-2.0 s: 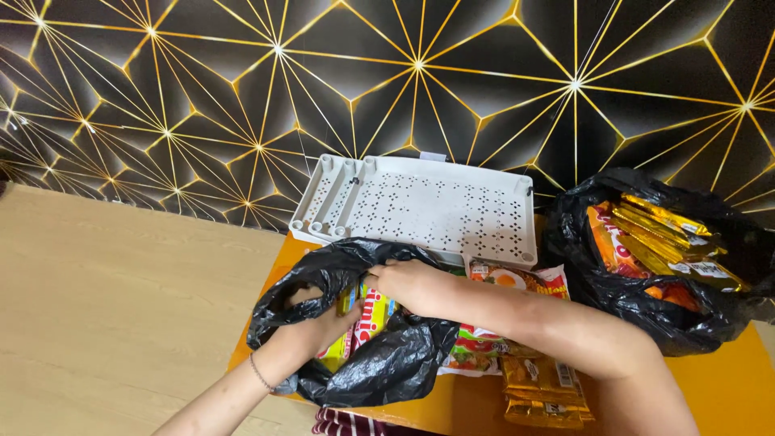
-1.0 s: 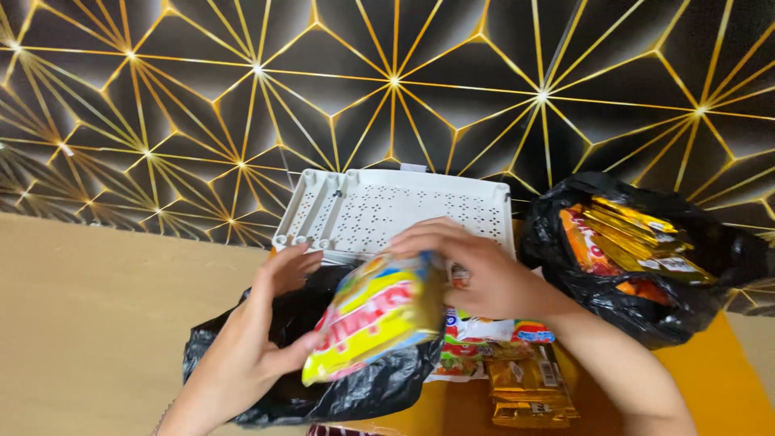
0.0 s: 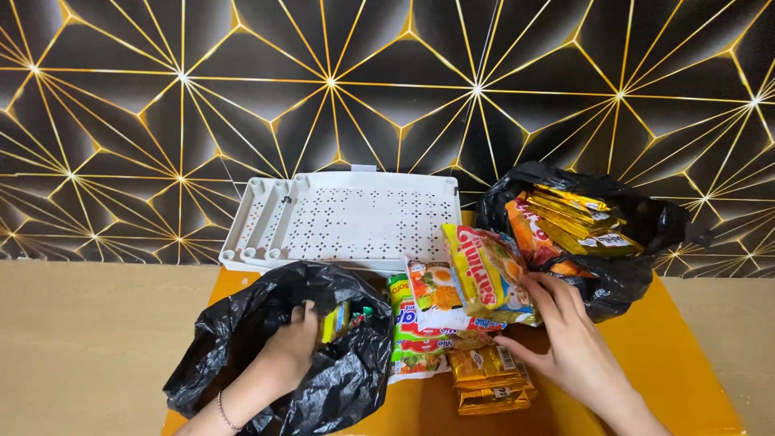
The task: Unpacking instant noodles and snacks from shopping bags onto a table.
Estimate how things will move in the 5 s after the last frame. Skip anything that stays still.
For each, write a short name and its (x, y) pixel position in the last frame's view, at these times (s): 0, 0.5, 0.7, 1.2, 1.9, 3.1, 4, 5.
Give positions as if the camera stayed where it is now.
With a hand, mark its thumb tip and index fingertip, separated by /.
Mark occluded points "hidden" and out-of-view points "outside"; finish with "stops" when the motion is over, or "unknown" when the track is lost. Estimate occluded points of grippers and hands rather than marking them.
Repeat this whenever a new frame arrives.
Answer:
crumpled black plastic bag: (285, 351) (283, 361) (272, 362) (266, 369) (294, 350) (283, 327) (296, 340) (292, 349)
yellow Sarimi noodle packet: (490, 275) (473, 275) stops
yellow Sarimi noodle packet: (334, 323) (298, 350) (288, 352) (281, 354) (358, 314) (507, 252) stops
dark green noodle packet: hidden hidden hidden hidden hidden hidden (295, 329) (260, 329)
left hand: (301, 348)/(307, 319) (317, 336)/(295, 333) (310, 338)/(298, 311) (299, 353)/(276, 293) (304, 301)/(317, 296) (341, 336)/(338, 288) (316, 335)/(295, 297) (261, 329)/(269, 314)
right hand: (501, 339)/(523, 274) (441, 335)/(437, 270) (367, 343)/(339, 316) (327, 357)/(265, 321) (410, 316)/(376, 275) (359, 318)/(323, 291) (369, 331)/(322, 343) (340, 348)/(311, 327)

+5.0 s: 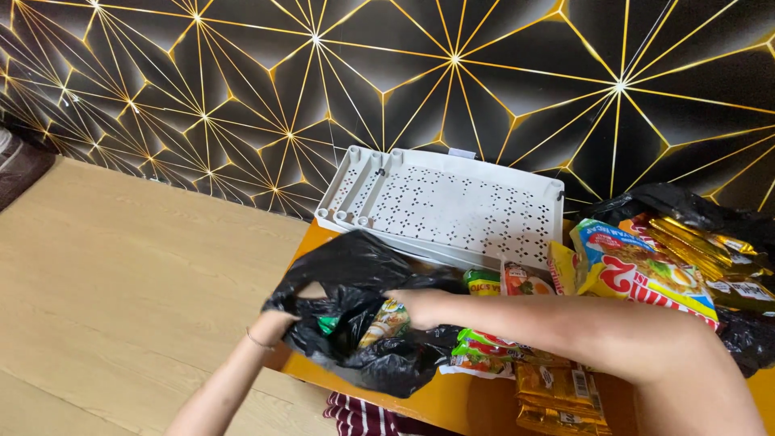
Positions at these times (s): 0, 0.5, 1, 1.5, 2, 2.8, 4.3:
crumpled black plastic bag: (363, 315) (358, 305) (353, 306) (361, 316) (368, 302) (366, 294) (338, 307)
green Sakura noodle packet: (386, 322) (386, 314) (377, 330) (372, 311) (428, 205) (499, 224) (507, 227)
dark green noodle packet: (328, 323) (328, 323) (328, 323) (328, 323) (328, 323) (328, 323) (320, 281)
left hand: (341, 289)/(348, 277) (342, 279)/(355, 273) (341, 286)/(354, 250) (339, 267)/(353, 243) (352, 276)/(361, 246) (337, 285)/(340, 266) (326, 316)/(290, 285)
right hand: (409, 327)/(384, 300) (410, 331)/(373, 314) (417, 329)/(376, 314) (399, 312)/(370, 291) (416, 215)/(459, 161) (495, 232)/(502, 177) (357, 279)/(344, 272)

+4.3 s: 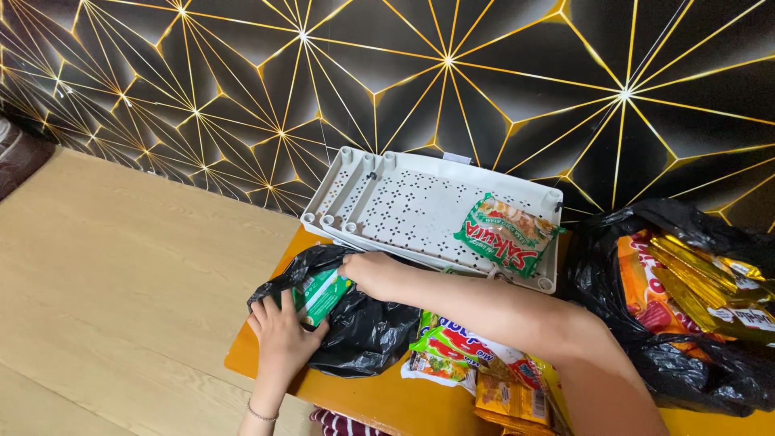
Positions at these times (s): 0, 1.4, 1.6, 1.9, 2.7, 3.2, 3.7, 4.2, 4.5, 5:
crumpled black plastic bag: (339, 315) (360, 321) hidden hidden hidden hidden hidden hidden hidden hidden
dark green noodle packet: (321, 294) (588, 264) (613, 303) (608, 309) (606, 301) (609, 318) (560, 312) (562, 321) (570, 323) (570, 323)
stack of white perforated trays: (339, 191) (339, 191) (339, 191) (339, 191) (339, 191) (339, 191) (339, 191) (339, 191) (355, 190) (433, 243)
white Indomie noodle packet: (515, 360) (515, 360) (515, 360) (515, 360) (515, 360) (540, 339) (532, 371) (528, 370) (537, 373) (537, 373)
lime green Mie Sedaap packets: (451, 345) (451, 345) (451, 345) (451, 345) (451, 345) (460, 336) (467, 344) stops
left hand: (326, 324)/(289, 292) (313, 317)/(316, 303) unknown
right hand: (359, 286)/(346, 278) (592, 316)/(595, 264) (603, 344)/(614, 297) (569, 372)/(605, 305) (572, 329)/(599, 275) (583, 354)/(590, 292) (561, 371)/(545, 314) (559, 384)/(538, 299) (541, 263)/(538, 225) (549, 225)/(564, 207)

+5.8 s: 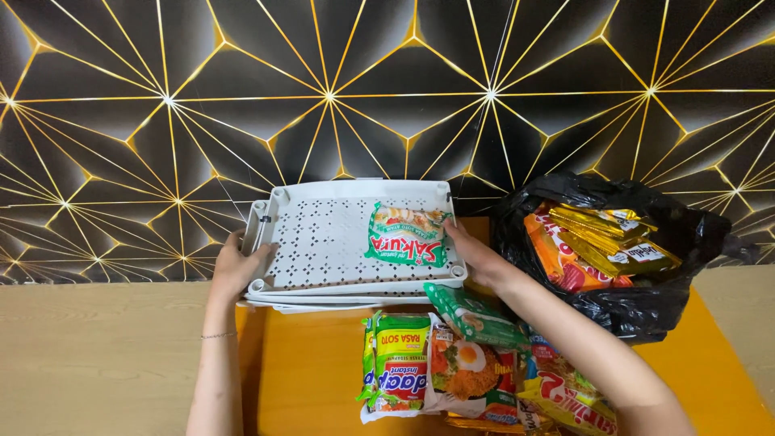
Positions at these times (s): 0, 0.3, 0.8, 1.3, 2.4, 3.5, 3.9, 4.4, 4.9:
green Sakura noodle packet: (407, 235) (407, 235) (407, 235) (407, 235) (407, 235) (411, 237) (410, 244) (336, 197) (303, 194)
white perforated tray: (357, 237) (365, 223) (378, 236) (377, 228) (393, 232) (369, 232) (372, 240) stops
stack of white perforated trays: (349, 274) (356, 270) (363, 272) (366, 270) (385, 272) (370, 293) stops
left hand: (270, 247)/(248, 233) (271, 240)/(246, 220) (285, 237)/(277, 242) (261, 227)/(269, 229) (281, 228)/(290, 235) (273, 229)/(264, 217) (264, 230)/(248, 210) (276, 224)/(284, 217) (291, 209)/(275, 194)
right hand: (447, 220)/(446, 215) (467, 193)/(441, 201) (468, 205)/(452, 218) (475, 193)/(446, 200) (491, 200)/(477, 206) (397, 226)/(395, 190) (394, 249)/(373, 198) (360, 186)/(370, 178) (331, 212)/(332, 197)

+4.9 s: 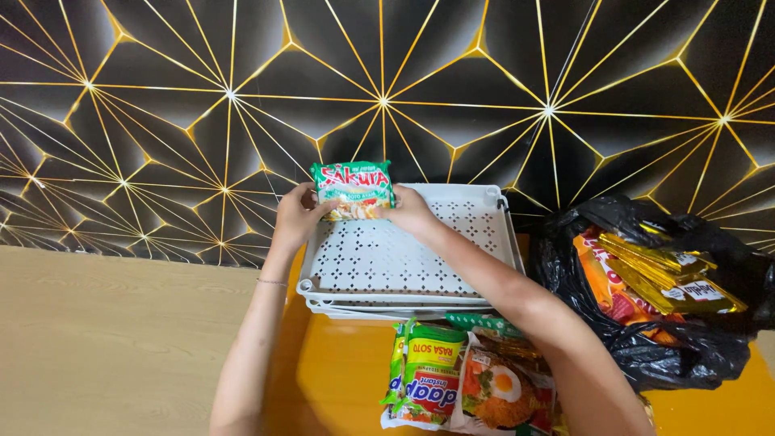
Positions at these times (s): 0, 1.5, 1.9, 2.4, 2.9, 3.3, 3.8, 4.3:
yellow Sarimi noodle packet: (597, 420) (597, 420) (597, 420) (597, 420) outside (609, 409) (596, 371) (646, 372)
green Sakura noodle packet: (354, 190) (413, 191) stops
black bag of snacks: (648, 291) (680, 299) (690, 309) (726, 333) (738, 337) (741, 327) (732, 333) outside
left hand: (335, 204)/(321, 187) (646, 246)/(608, 195) (678, 258)/(636, 216) (707, 279)/(673, 234) (727, 289)/(707, 247) (662, 253)/(669, 252) (652, 266)/(668, 257) (693, 291)/(689, 257)
right hand: (373, 210)/(373, 196) (713, 235)/(699, 224) (734, 250)/(729, 242) outside outside/(622, 422) (638, 435)/(629, 379) (610, 388)/(625, 326) outside

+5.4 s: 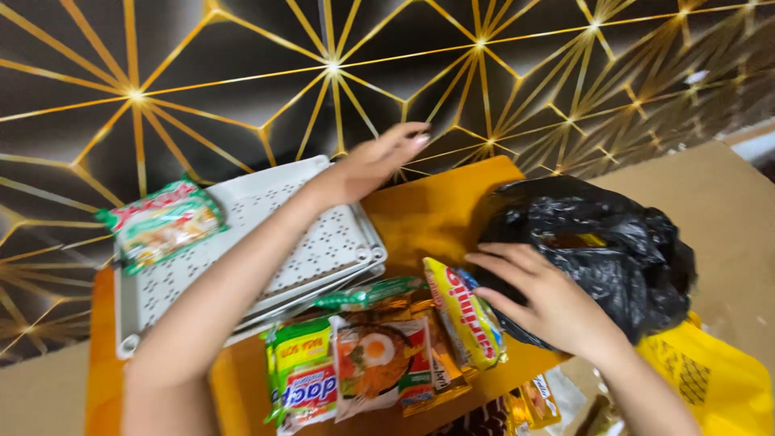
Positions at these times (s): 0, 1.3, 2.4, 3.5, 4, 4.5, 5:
white perforated tray: (240, 252) (215, 252) (163, 274) (4, 358) (39, 344) (111, 314) (163, 317)
stack of white perforated trays: (266, 315) (266, 315) (292, 250) (264, 258) (283, 260) (342, 230) (382, 217)
left hand: (418, 146)/(426, 126) (94, 280)/(87, 275) (5, 328)/(13, 321) outside outside outside (7, 377)/(5, 368)
right hand: (482, 296)/(472, 256) (324, 185)/(321, 175) (361, 218)/(365, 215) (165, 309)/(131, 307) (170, 333)/(138, 314) (242, 289)/(216, 278) (293, 272)/(286, 263)

